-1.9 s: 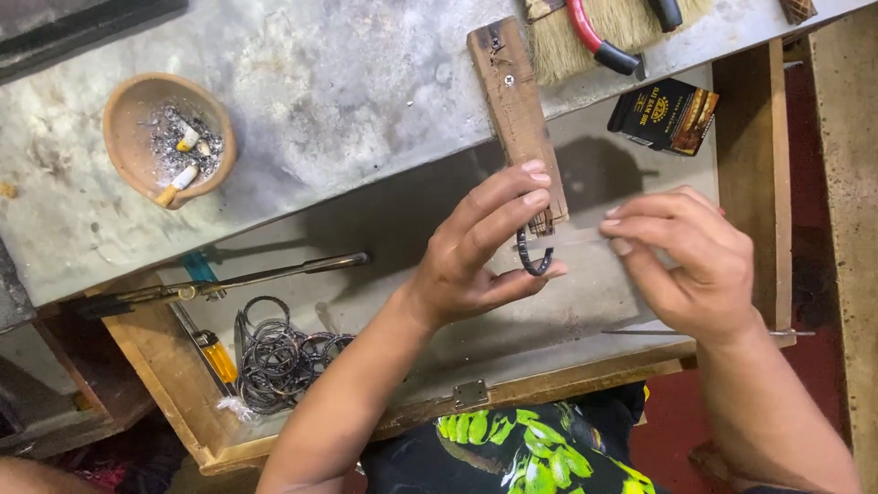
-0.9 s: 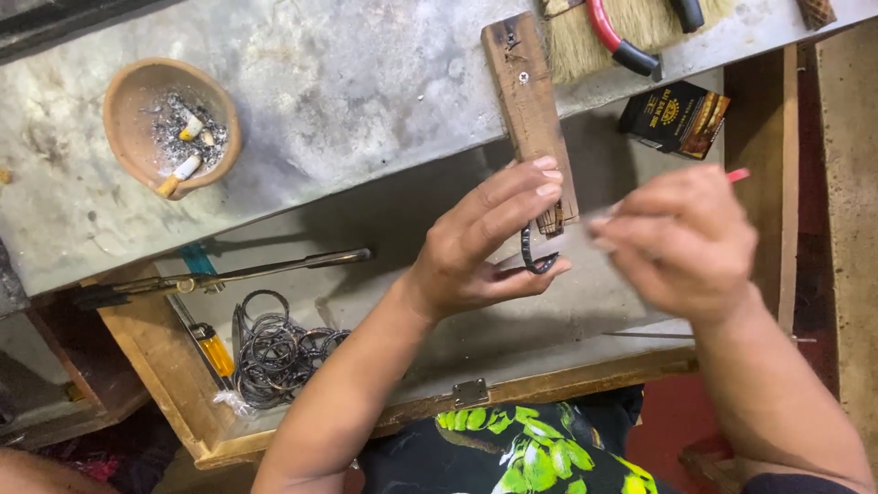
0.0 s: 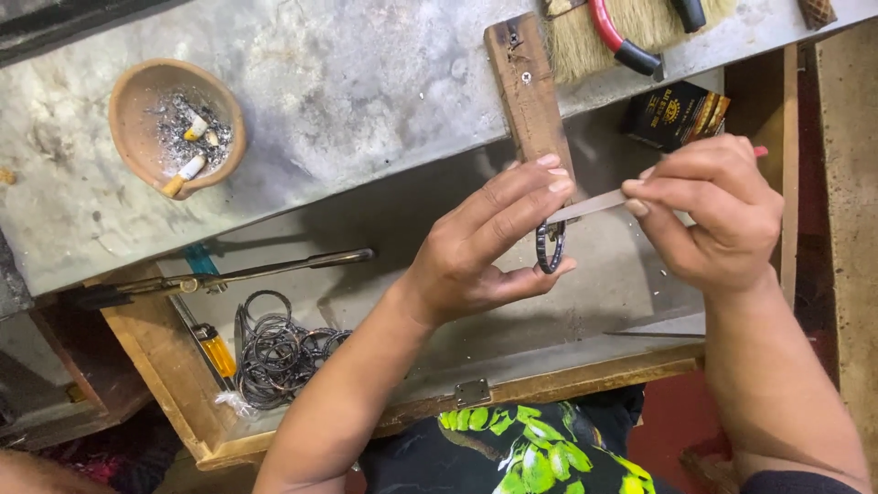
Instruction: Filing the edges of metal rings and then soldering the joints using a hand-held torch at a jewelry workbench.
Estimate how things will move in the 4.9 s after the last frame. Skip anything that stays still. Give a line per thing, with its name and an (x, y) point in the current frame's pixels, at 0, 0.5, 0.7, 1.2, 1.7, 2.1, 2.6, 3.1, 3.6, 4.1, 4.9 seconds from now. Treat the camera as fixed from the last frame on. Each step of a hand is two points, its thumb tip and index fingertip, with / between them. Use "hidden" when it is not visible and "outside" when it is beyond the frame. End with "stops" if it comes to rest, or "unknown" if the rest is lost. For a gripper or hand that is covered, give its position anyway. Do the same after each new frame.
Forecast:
dark patterned metal ring: (550, 239) (552, 238) (556, 237) (571, 237) (571, 237) (555, 234) (558, 236) (543, 231) (545, 229) (555, 237) (568, 235)
flat metal file with red tip: (639, 192) (595, 217) (639, 191) (635, 190) (601, 214) (616, 210) (610, 209) (614, 211) (645, 188) (633, 195) (619, 204)
left hand: (575, 263)/(559, 196) (574, 259)/(567, 197) (578, 261)/(572, 193) (571, 244)/(592, 191) (564, 240)/(590, 193) (573, 257)/(575, 192) (569, 254)/(577, 193) (564, 257)/(560, 179) (566, 255)/(563, 181) (574, 249)/(581, 186) (580, 254)/(587, 183)
right hand: (632, 193)/(632, 185) (575, 229)/(581, 217) (619, 201)/(626, 191) (622, 195)/(622, 184) (581, 226)/(583, 218) (600, 213)/(599, 207) (580, 225)/(582, 218) (594, 217)/(600, 213) (624, 191)/(630, 188) (615, 199)/(619, 194) (594, 218)/(599, 211)

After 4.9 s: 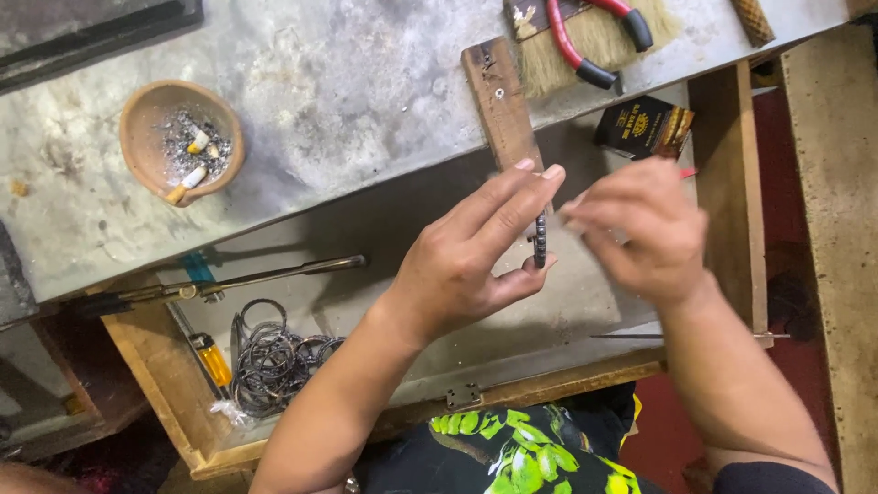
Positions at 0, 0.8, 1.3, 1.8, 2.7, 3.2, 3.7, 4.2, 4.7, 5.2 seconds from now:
dark patterned metal ring: (539, 233) (527, 238) (530, 237) (531, 277) (526, 419) (546, 397) (540, 288) (546, 255) (529, 234) (528, 227)
flat metal file with red tip: (587, 206) (583, 218) (594, 214) (659, 216) (648, 377) (624, 353) (616, 258) (647, 218) (592, 237) (585, 226)
left hand: (553, 252)/(552, 183) (548, 253)/(540, 192) (550, 249)/(545, 192) (565, 319)/(530, 244) (572, 493)/(516, 358) (573, 446)/(551, 368) (544, 341)/(521, 270) (553, 287)/(547, 226) (551, 262)/(528, 198) (547, 255)/(519, 203)
right hand: (566, 220)/(570, 213) (561, 230)/(565, 216) (567, 223)/(570, 215) (605, 246)/(594, 227) (584, 407)/(565, 396) (574, 353)/(564, 363) (563, 273)/(553, 270) (621, 230)/(598, 201) (573, 246)/(578, 233) (556, 235)/(556, 228)

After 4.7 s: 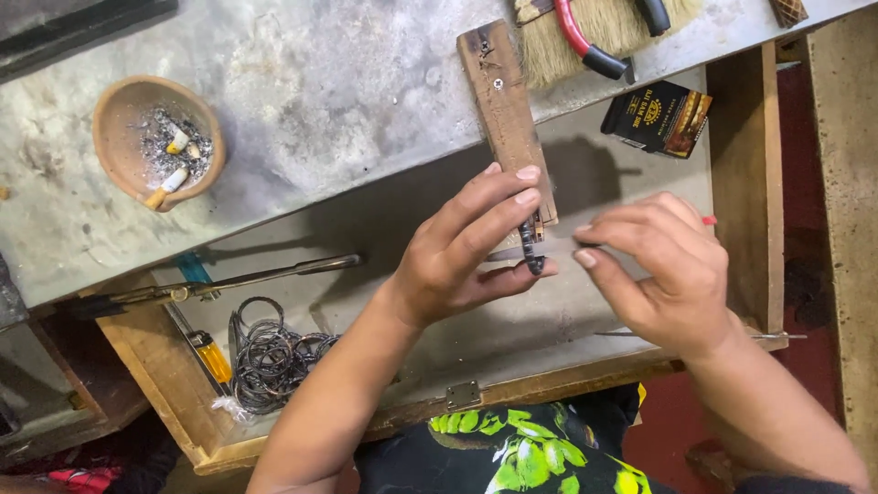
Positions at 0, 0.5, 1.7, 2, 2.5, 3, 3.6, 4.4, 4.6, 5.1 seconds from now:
flat metal file with red tip: (598, 240) (591, 229) (611, 208) (620, 207) (616, 198) (580, 221) (609, 216) (627, 196) (584, 224) (626, 205)
left hand: (553, 267)/(528, 201) (549, 260)/(518, 207) (545, 260)/(517, 213) (551, 247)/(549, 211) (545, 244)/(559, 212) (546, 242)/(552, 207) (548, 245)/(531, 193) (553, 248)/(522, 190) (551, 249)/(524, 193) (549, 238)/(557, 204)
right hand: (577, 249)/(583, 236) (559, 238)/(559, 231) (591, 217)/(588, 217) (593, 214)/(590, 215) (597, 202)/(597, 199) (560, 229)/(558, 226) (585, 217)/(588, 217) (607, 197)/(611, 197) (565, 224)/(565, 224) (590, 212)/(594, 206)

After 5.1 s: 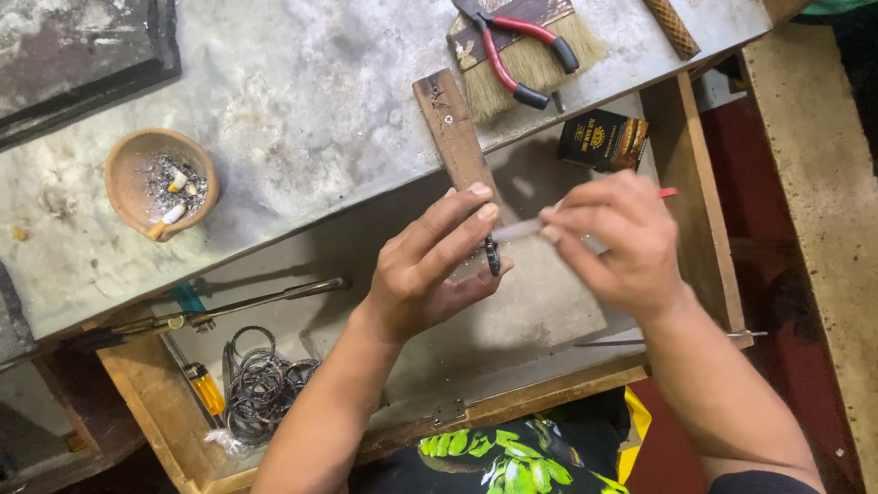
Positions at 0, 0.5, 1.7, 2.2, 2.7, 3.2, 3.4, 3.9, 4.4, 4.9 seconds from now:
dark patterned metal ring: (490, 243) (494, 245) (495, 249) (484, 255) (461, 392) (431, 413) (407, 421) (390, 407) (374, 386) (379, 362)
flat metal file with red tip: (573, 217) (579, 209) (583, 208) (625, 192) (564, 344) (503, 398) (483, 406) (441, 406) (431, 368) (408, 334)
left hand: (506, 249)/(500, 215) (509, 251)/(508, 217) (511, 261)/(500, 222) (513, 292)/(470, 228) (495, 466)/(412, 388) (440, 437)/(418, 388) (430, 451)/(385, 405) (426, 435)/(369, 382) (367, 405)/(370, 372) (375, 361)/(382, 359)
right hand: (543, 225)/(546, 220) (551, 213)/(552, 213) (548, 217)/(555, 209) (621, 200)/(623, 175) (527, 378)/(502, 367) (465, 422)/(460, 418) (445, 433)/(443, 430) (407, 426)/(407, 431) (405, 387)/(402, 397) (389, 358)/(388, 356)

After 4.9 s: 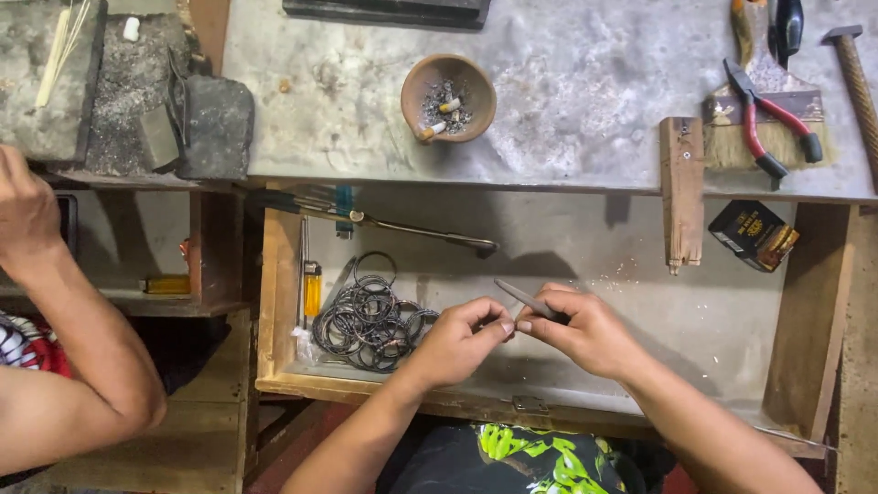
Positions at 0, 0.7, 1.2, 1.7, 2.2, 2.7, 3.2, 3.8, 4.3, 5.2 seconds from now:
dark patterned metal ring: (510, 327) (513, 317) (520, 321) (517, 316) (520, 329) (538, 305) (529, 299) (540, 302) (553, 295) (543, 295)
flat metal file with red tip: (549, 313) (553, 312) (563, 316) (555, 312) (553, 314) (578, 293) (578, 292) (579, 294) (590, 286) (589, 282)
left hand: (509, 324)/(513, 326) (510, 313)/(510, 319) (508, 316)/(515, 317) (514, 312)/(518, 307) (517, 322)/(522, 330) (541, 295)/(543, 303) (537, 293)/(541, 303) (537, 295)/(546, 299) (530, 283)/(536, 287) (541, 286)/(535, 299)
right hand: (522, 326)/(520, 325) (522, 315)/(519, 310) (529, 314)/(526, 312) (528, 308)/(523, 304) (531, 315)/(520, 302) (547, 285)/(540, 281) (537, 286)/(529, 280) (552, 286)/(545, 282) (561, 277)/(555, 270) (563, 276)/(554, 272)

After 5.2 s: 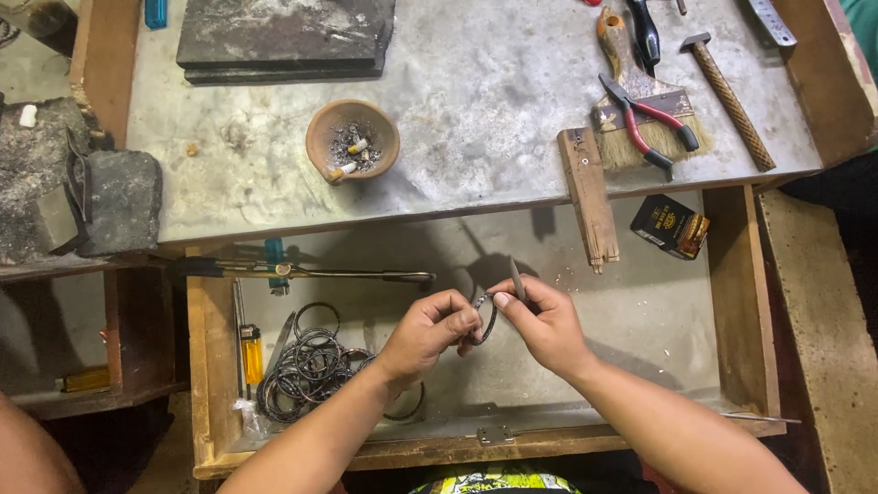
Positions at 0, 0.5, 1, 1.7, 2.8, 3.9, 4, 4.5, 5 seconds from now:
dark patterned metal ring: (481, 318) (486, 311) (450, 294) (485, 323) (485, 294) (487, 287) (486, 289) (489, 292) (491, 295)
flat metal file with red tip: (523, 296) (533, 288) (534, 275) (497, 348) (527, 294) stops
left hand: (477, 309)/(476, 323) (465, 295)/(466, 304) (454, 279)/(462, 292) (473, 305)/(476, 313) (464, 301)/(477, 309) (466, 299)/(474, 297) (468, 302)/(474, 300) (475, 309)/(477, 310) (476, 315)/(481, 316)
right hand: (497, 296)/(488, 293) (506, 296)/(501, 293) (526, 272)/(499, 274) (479, 352)/(491, 357) (507, 290)/(505, 310) (503, 285)/(504, 308) (503, 287)/(506, 310) stops

